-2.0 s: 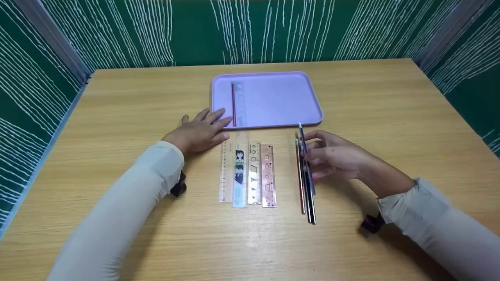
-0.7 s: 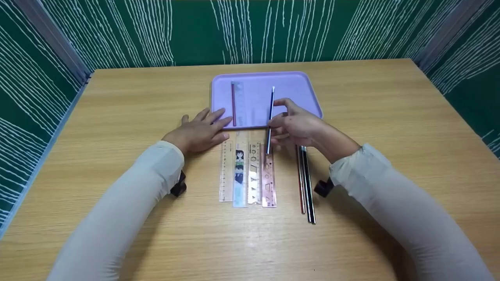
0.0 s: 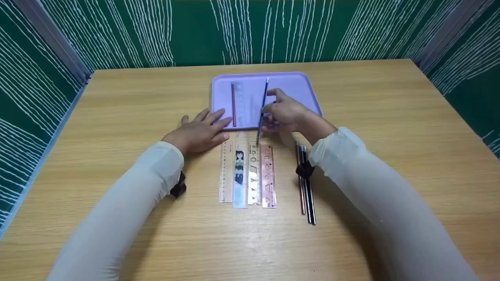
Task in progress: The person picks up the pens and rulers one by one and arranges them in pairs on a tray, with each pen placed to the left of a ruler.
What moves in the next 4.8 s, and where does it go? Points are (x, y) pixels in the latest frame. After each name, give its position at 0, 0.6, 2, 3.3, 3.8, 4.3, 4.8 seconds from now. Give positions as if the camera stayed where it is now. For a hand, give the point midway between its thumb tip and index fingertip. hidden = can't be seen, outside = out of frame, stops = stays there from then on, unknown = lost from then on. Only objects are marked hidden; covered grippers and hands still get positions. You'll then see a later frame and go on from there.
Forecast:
blue pencil: (262, 112) (252, 106) (248, 103) stops
right hand: (273, 100) (263, 95) (259, 97) (266, 100) (275, 126) (276, 146) (279, 158)

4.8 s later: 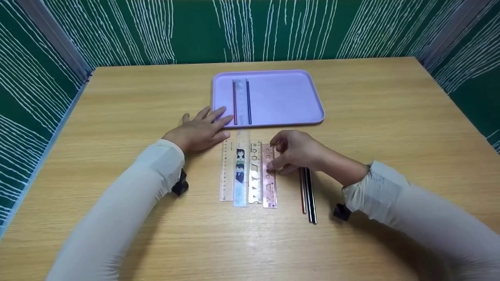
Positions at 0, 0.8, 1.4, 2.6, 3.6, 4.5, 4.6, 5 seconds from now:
pink ruler: (269, 176) (269, 174) (268, 167) (269, 143) (266, 111) (259, 99) stops
right hand: (280, 157) (281, 153) (281, 143) (280, 135) (276, 103) (271, 92) stops

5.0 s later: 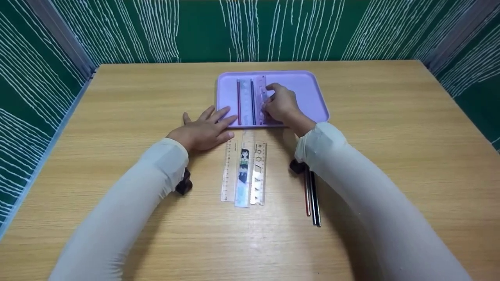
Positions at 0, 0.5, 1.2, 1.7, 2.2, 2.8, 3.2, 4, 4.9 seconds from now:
black striped pencil: (315, 187) (315, 187) (315, 187) (315, 187) (315, 187) (315, 187) (315, 187) (312, 186) (314, 173)
right hand: (276, 96) (277, 98) (283, 96) (305, 103) (319, 122) (321, 145) (319, 156) (315, 161) (319, 148)

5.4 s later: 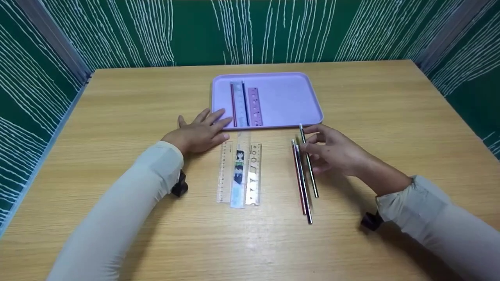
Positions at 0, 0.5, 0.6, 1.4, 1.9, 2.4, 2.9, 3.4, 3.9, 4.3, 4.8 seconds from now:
black striped pencil: (309, 162) (304, 152) (304, 149) (289, 123) (281, 112) (273, 108) (270, 109) (268, 102) (266, 101) (263, 103) (262, 103)
right hand: (311, 138) (310, 134) (310, 134) (299, 113) (289, 102) (281, 98) (278, 97) (279, 92) (275, 93) stops

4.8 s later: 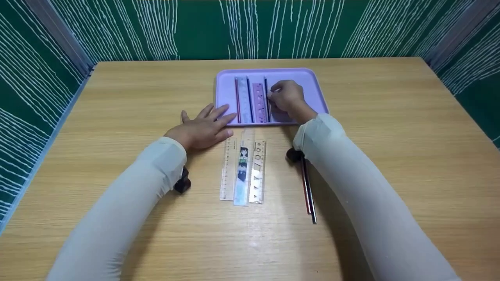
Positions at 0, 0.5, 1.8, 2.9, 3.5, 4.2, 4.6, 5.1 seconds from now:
clear stencil ruler: (258, 172) (258, 172) (258, 172) (258, 170) (260, 168) (270, 152) (272, 153) (275, 139)
right hand: (279, 91) (282, 92) (271, 145) (272, 151) (274, 143) (282, 132) (283, 136) (288, 127)

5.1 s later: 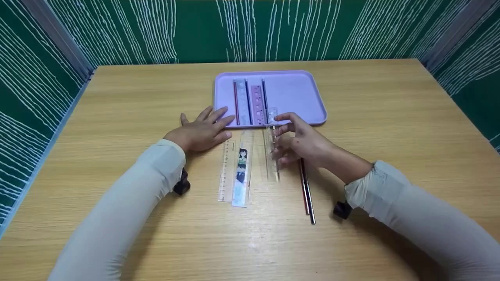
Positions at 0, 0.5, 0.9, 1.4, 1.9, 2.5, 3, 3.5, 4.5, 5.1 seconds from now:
clear stencil ruler: (273, 140) (280, 123) (281, 114) (280, 107) (278, 102) (276, 100) (274, 101) stops
right hand: (286, 129) (292, 112) (293, 102) (292, 95) (290, 91) (289, 90) (289, 93) (288, 97) (296, 101) (302, 126)

